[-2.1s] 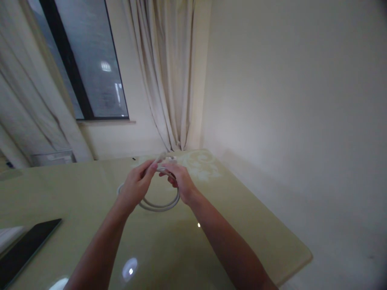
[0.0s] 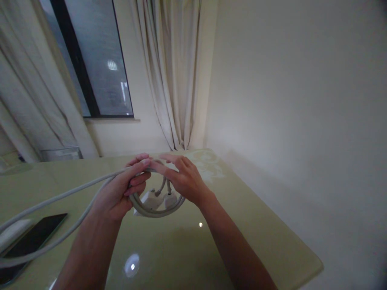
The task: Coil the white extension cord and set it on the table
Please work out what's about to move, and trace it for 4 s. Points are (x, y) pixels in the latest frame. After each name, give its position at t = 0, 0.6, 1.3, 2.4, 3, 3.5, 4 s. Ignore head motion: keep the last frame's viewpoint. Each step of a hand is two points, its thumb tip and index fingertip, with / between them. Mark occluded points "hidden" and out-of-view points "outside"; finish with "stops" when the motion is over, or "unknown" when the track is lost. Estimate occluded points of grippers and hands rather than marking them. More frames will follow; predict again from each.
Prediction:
white extension cord: (154, 193) (148, 197) (161, 170) (167, 176) (180, 172) (190, 164) (199, 167)
left hand: (152, 163)/(149, 159) (151, 165)/(149, 156) (158, 162)/(157, 169) (160, 158)/(159, 164) unknown
right hand: (167, 172)/(153, 167) (156, 177)/(157, 179) (177, 162)/(171, 162) (175, 162)/(170, 163) (190, 150)/(190, 150) (207, 143)/(205, 148) (209, 145)/(208, 154)

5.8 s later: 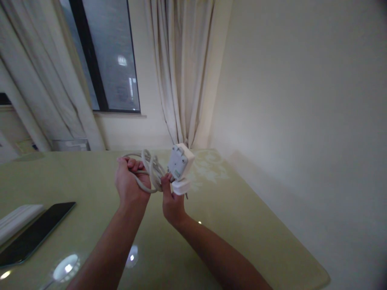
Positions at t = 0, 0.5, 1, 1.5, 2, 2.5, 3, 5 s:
white extension cord: (157, 171) (174, 169) (165, 177) (188, 172) (170, 175) (139, 179) (128, 184) (151, 192)
left hand: (120, 156)/(125, 161) (153, 160)/(152, 161) (163, 160)/(165, 169) (149, 161)/(167, 164) (152, 167)/(150, 163) (121, 176)/(116, 172) (120, 172)/(116, 169) (129, 189)/(124, 195)
right hand: (161, 179)/(160, 180) (173, 172)/(176, 176) (175, 170)/(181, 169) (206, 157)/(206, 158) (175, 177)/(175, 159) (162, 190)/(160, 180) (167, 188)/(165, 183) (163, 189)/(152, 207)

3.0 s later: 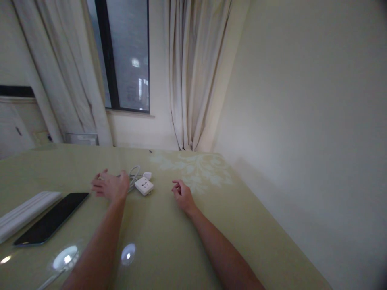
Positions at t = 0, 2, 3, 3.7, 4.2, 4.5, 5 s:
white extension cord: (138, 180) (159, 191) (184, 194) (161, 206) (170, 210) (183, 221) (194, 212)
left hand: (132, 169)/(127, 165) (139, 185)/(135, 190) (180, 197)/(176, 197) unknown
right hand: (174, 188)/(172, 183) (171, 188)/(159, 204) (180, 186)/(183, 184) (241, 176)/(238, 184) (226, 171)/(227, 178) (205, 198)/(205, 191) (217, 173)/(213, 173)

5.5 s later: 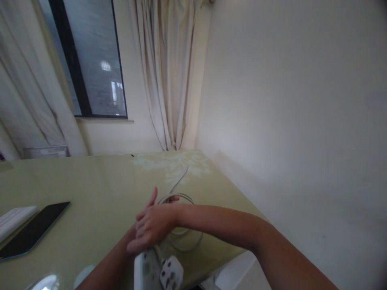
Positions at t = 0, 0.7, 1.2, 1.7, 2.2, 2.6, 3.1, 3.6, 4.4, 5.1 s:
white extension cord: (175, 226) (165, 192) (175, 183) (196, 172) (195, 171) (195, 171) (194, 175) (188, 179) (165, 163) (167, 165)

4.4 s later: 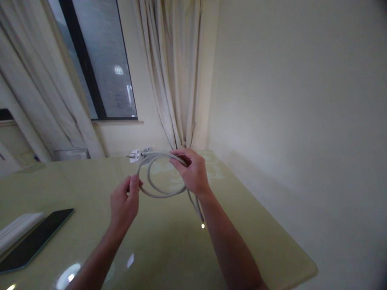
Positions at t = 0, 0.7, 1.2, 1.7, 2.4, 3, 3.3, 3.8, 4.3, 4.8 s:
white extension cord: (163, 173) (164, 175) (173, 167) (181, 173) (159, 163) (161, 175) (159, 180) (162, 178) (157, 183) (147, 176)
left hand: (138, 178)/(141, 189) (152, 161)/(158, 166) (138, 167)/(135, 169) unknown
right hand: (169, 160)/(169, 154) (174, 155)/(175, 152) (204, 145)/(208, 142) (214, 143)/(218, 140) (182, 154)/(184, 151) (177, 149)/(168, 157) (163, 157)/(157, 163) (168, 154)/(161, 163) (166, 156)/(173, 160) (165, 170)/(159, 147)

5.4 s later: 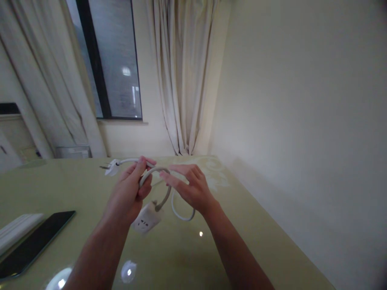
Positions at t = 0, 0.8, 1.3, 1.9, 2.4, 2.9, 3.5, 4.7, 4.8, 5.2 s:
white extension cord: (160, 189) (192, 189) (210, 242) (173, 209) (180, 198) (176, 198) (176, 203) (186, 216) (191, 200) (189, 189)
left hand: (151, 156)/(154, 165) (108, 166)/(112, 168) (83, 154)/(92, 161) (164, 165)/(168, 164) (172, 166)/(172, 163) (162, 160)/(158, 157) (171, 166)/(165, 160) (122, 159)/(121, 164) unknown
right hand: (170, 182)/(161, 176) (265, 188)/(261, 188) (288, 171)/(290, 173) (167, 165)/(159, 184) (175, 161)/(163, 168) (159, 174)/(172, 175) (177, 172)/(175, 155) (220, 211)/(214, 210) (245, 199)/(241, 200) (266, 170)/(262, 171)

